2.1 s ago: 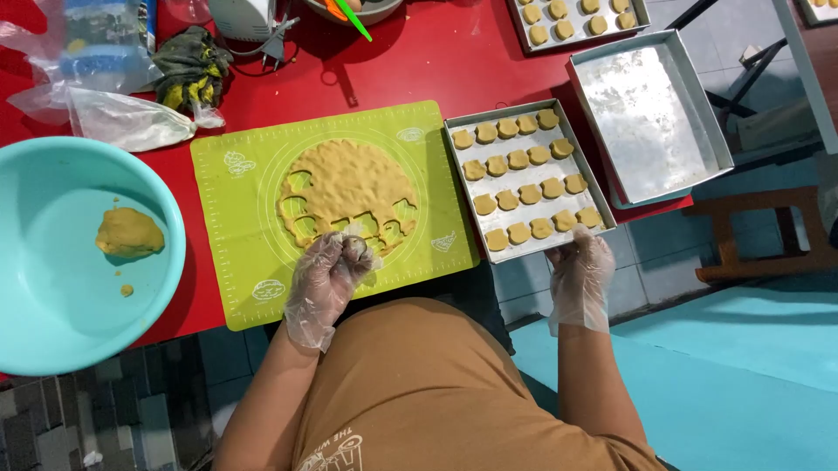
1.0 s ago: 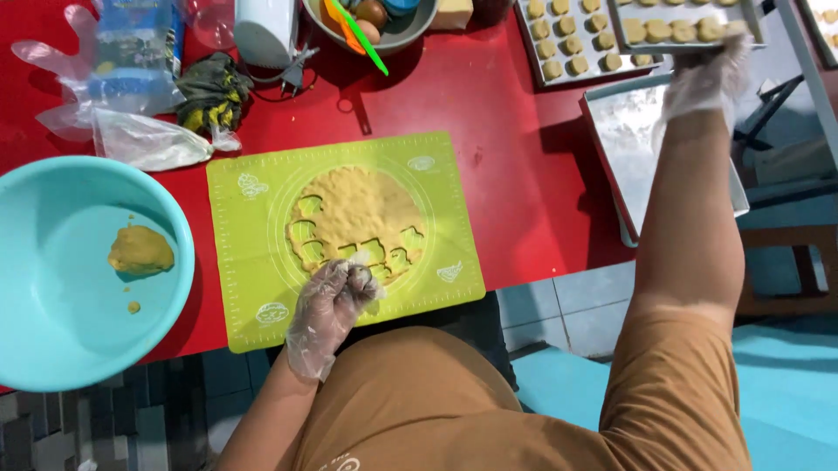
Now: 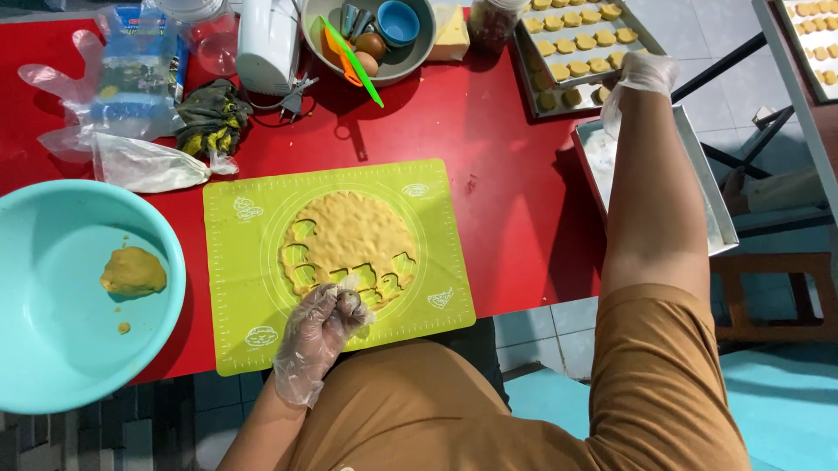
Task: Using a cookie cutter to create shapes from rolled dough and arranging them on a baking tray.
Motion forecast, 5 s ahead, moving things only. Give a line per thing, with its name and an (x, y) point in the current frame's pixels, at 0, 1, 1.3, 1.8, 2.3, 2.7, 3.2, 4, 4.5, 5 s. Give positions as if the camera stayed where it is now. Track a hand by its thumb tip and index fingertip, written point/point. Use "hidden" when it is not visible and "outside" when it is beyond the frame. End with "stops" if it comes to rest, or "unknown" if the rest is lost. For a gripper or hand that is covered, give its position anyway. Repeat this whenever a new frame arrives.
metal tray filled with cookies: (585, 34) (578, 85) stops
empty metal baking tray: (602, 164) (602, 164) (661, 185) (548, 212) (537, 218) stops
small metal cookie cutter: (348, 302) (353, 310) (354, 312) (349, 310) (336, 309) (351, 296) (360, 289) (401, 260) (425, 243) (429, 243)
left hand: (333, 297)/(337, 296) (337, 304)/(341, 307) (336, 307)/(343, 309) (332, 301)/(335, 301) (317, 304)/(322, 307) (338, 291)/(343, 296) (376, 289)/(369, 284) (321, 256)/(361, 287) (330, 247)/(313, 230) (390, 289)/(362, 232)
right hand: (664, 90)/(663, 86) (605, 109)/(621, 106) (604, 246)/(623, 245) (493, 266)/(501, 276) (479, 256)/(498, 251) (367, 316)/(362, 279) (356, 303)/(355, 267) (353, 304)/(360, 274) (430, 248)/(422, 243) (433, 251)/(427, 240)

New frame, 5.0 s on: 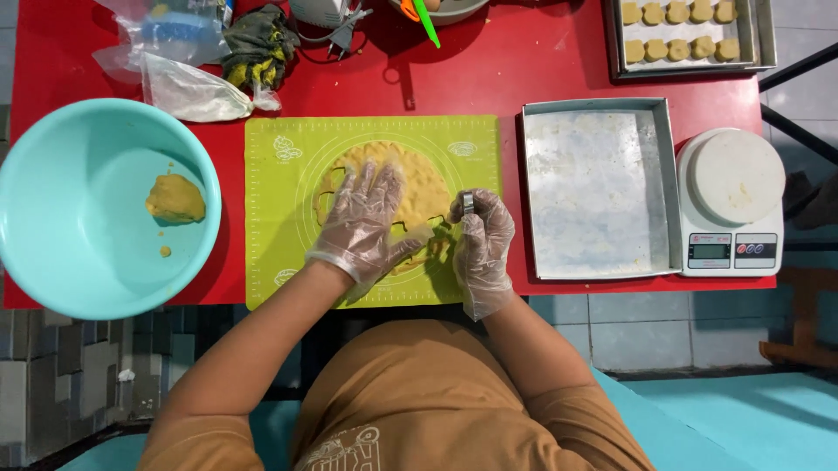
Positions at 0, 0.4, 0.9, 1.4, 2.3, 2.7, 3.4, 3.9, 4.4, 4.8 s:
left hand: (420, 246)/(399, 182) (429, 240)/(408, 177) (422, 240)/(411, 187) (408, 225)/(384, 174) (278, 196)/(315, 145) (359, 194)/(354, 178) (361, 215)/(348, 208) (364, 220)/(348, 202) (352, 226)/(346, 212) (355, 232)/(351, 213)

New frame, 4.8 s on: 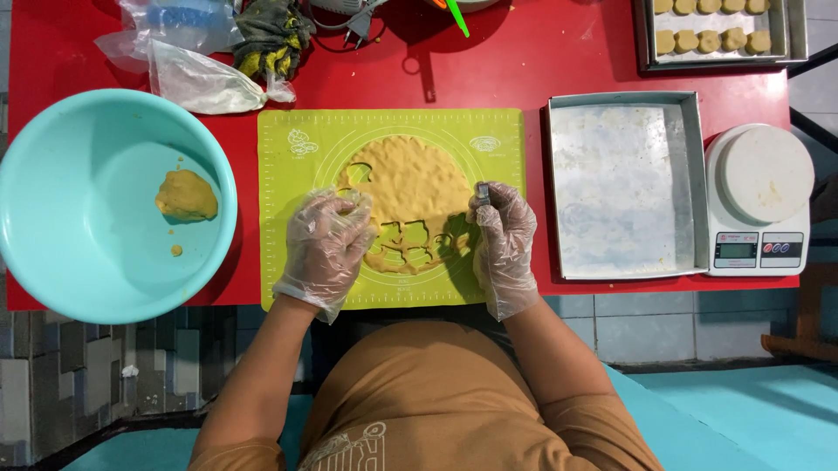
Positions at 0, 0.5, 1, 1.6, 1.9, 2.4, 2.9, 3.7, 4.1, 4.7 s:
small metal cookie cutter: (482, 192) (482, 192) (479, 192) (480, 193) (482, 194) (429, 202) (383, 210) (380, 207) stops
left hand: (374, 230)/(370, 211) (392, 244)/(381, 215) (388, 247)/(371, 211) (387, 248)/(386, 214) (388, 243)/(380, 207) (353, 233)/(334, 194) (340, 211)/(341, 190) (360, 214)/(355, 207) (372, 216)/(360, 211) (375, 210)/(347, 194)
right hand: (481, 204)/(483, 189) (480, 204)/(482, 189) (480, 204)/(481, 189) (481, 205)/(481, 191) (480, 205)/(482, 192) (393, 229)/(400, 200) (375, 229)/(378, 199) (384, 220)/(379, 199) (379, 222)/(374, 204) (380, 222)/(378, 206)

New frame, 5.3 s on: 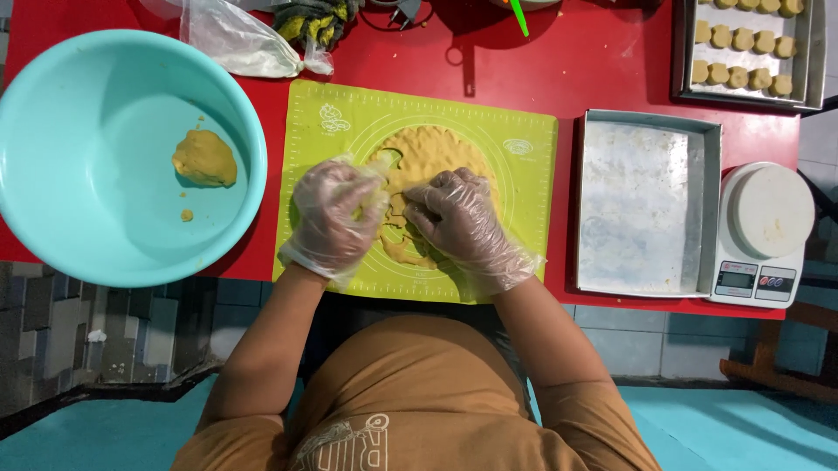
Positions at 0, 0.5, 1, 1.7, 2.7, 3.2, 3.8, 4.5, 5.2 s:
small metal cookie cutter: (406, 199) hidden hidden hidden (413, 214) (414, 221) (414, 214) (437, 198) (429, 198)
left hand: (378, 188)/(376, 188) (385, 184)/(375, 182) (382, 186)/(371, 185) (383, 186)/(371, 182) (371, 195)/(365, 188) (385, 200)/(374, 192) (402, 210)/(385, 219) (435, 204)/(432, 198) (435, 197)/(432, 193)
right hand: (404, 212)/(410, 202) (396, 212)/(379, 193) (391, 209)/(383, 191) (387, 212)/(390, 197) (407, 232)/(404, 205) (404, 227)/(395, 215) (412, 220)/(410, 204) (430, 198)/(444, 184) (430, 197)/(431, 187)

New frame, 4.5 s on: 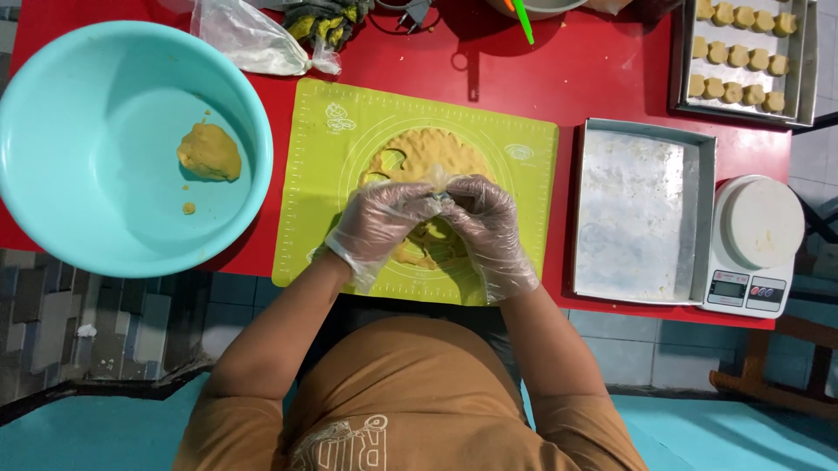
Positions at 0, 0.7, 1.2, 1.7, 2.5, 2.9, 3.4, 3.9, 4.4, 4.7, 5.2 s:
small metal cookie cutter: (441, 199) (433, 198) (416, 212) (411, 221) (412, 224) (414, 220) (415, 221) (426, 203) stops
cut cookie dough piece: hidden (431, 206) (430, 203) (428, 210) (428, 211) (430, 208) (432, 213) (619, 132) (605, 149) (602, 147) (593, 143)
left hand: (439, 204)/(436, 198) (439, 197)/(436, 193) (444, 184)/(440, 187) (419, 207)/(429, 200) (420, 203)/(420, 203) (420, 195)/(423, 194) (422, 197)/(421, 200) (417, 194)/(427, 203) (420, 196)/(417, 198) stops
right hand: (434, 199)/(448, 185) (435, 198)/(435, 188) (418, 221)/(429, 188) (416, 232)/(431, 197) (416, 232)/(428, 197) (414, 235)/(433, 184) (420, 232)/(435, 196) (601, 132)/(620, 118) (582, 159)/(597, 144) (600, 162)/(610, 144) (589, 164)/(605, 142)

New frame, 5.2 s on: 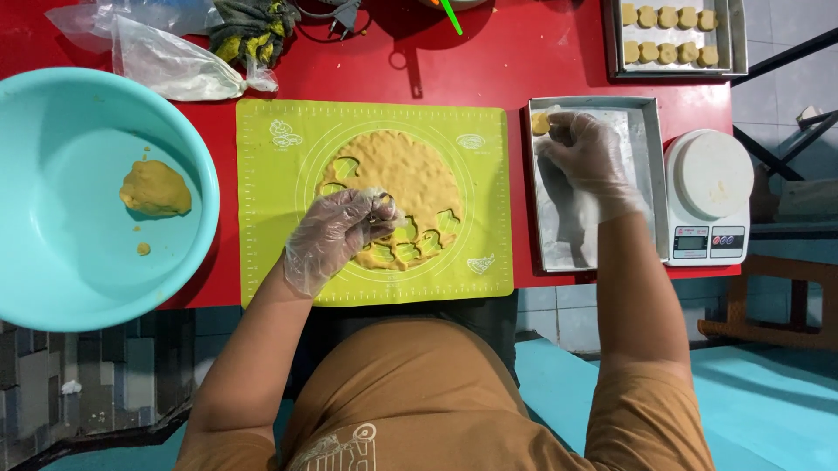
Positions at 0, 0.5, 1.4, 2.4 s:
small metal cookie cutter: (382, 203) (381, 216) (426, 212) (424, 210)
left hand: (372, 198)/(372, 201) (373, 200)/(375, 203) (336, 190)/(344, 193) (336, 191)/(344, 191)
right hand: (540, 144)/(552, 120) (385, 236)/(385, 200) (425, 227)/(418, 197) (424, 218)/(420, 199)

